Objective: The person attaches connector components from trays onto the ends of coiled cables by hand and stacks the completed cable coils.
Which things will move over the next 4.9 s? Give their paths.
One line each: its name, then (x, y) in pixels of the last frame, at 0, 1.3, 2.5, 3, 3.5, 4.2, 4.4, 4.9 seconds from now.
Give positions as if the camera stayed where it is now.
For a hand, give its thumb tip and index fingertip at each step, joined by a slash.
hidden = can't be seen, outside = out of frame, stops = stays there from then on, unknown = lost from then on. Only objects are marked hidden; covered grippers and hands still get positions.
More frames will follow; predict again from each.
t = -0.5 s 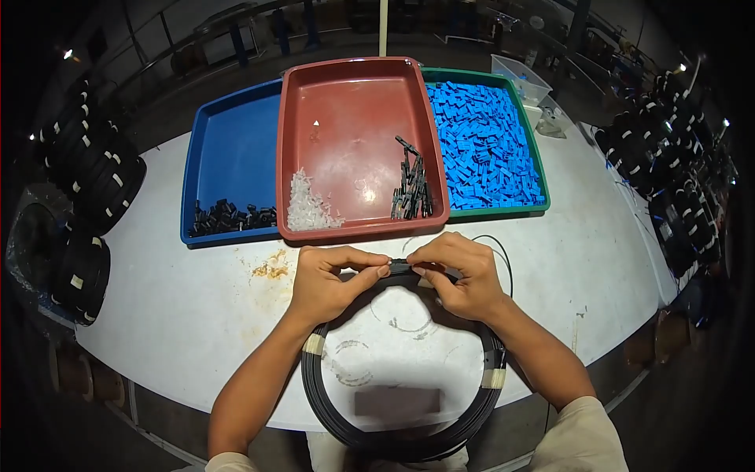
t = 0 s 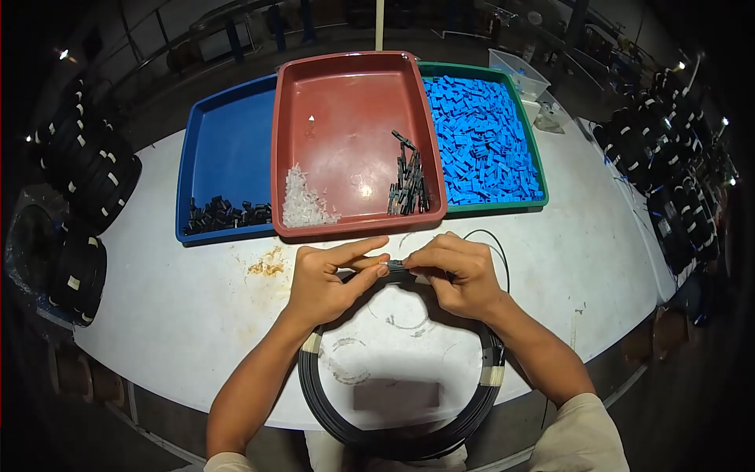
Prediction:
coiled black cable: (399, 360) (400, 363) (402, 365) (401, 364) (413, 367) (431, 337) (434, 329) (428, 333)
left hand: (379, 268)/(383, 239) (384, 280)/(387, 272) (387, 287)/(387, 272) (383, 286)/(389, 277) (386, 280)/(378, 246) (497, 189)/(508, 184) (496, 167)/(511, 169) (497, 139)/(513, 138)
right hand: (428, 273)/(409, 262) (409, 277)/(409, 267) (410, 281)/(412, 270) (410, 282)/(411, 274) (406, 280)/(404, 267) (407, 281)/(404, 275) stops

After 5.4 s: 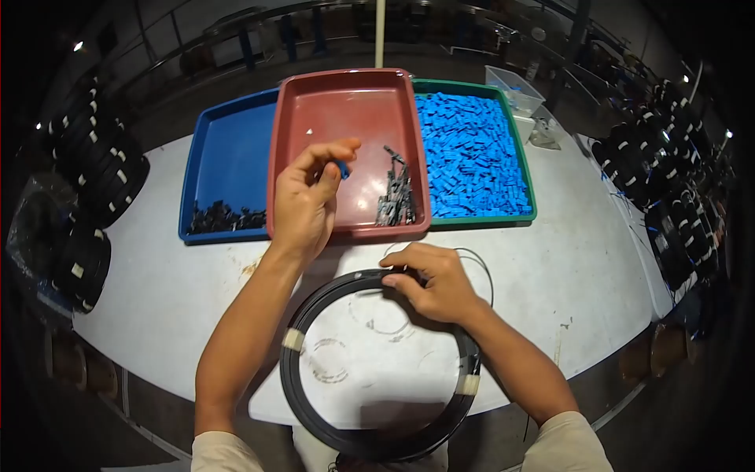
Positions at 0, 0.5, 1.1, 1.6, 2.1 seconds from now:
small blue connector housing: (342, 170) (330, 259) (360, 277) hidden hidden
left hand: (342, 165)/(351, 154) (324, 244)/(329, 244) (356, 278)/(362, 269) (363, 277)/(369, 268) (361, 276)/(368, 268)
right hand: (388, 281)/(387, 267) (386, 286)/(379, 273) (388, 297)/(377, 279) stops

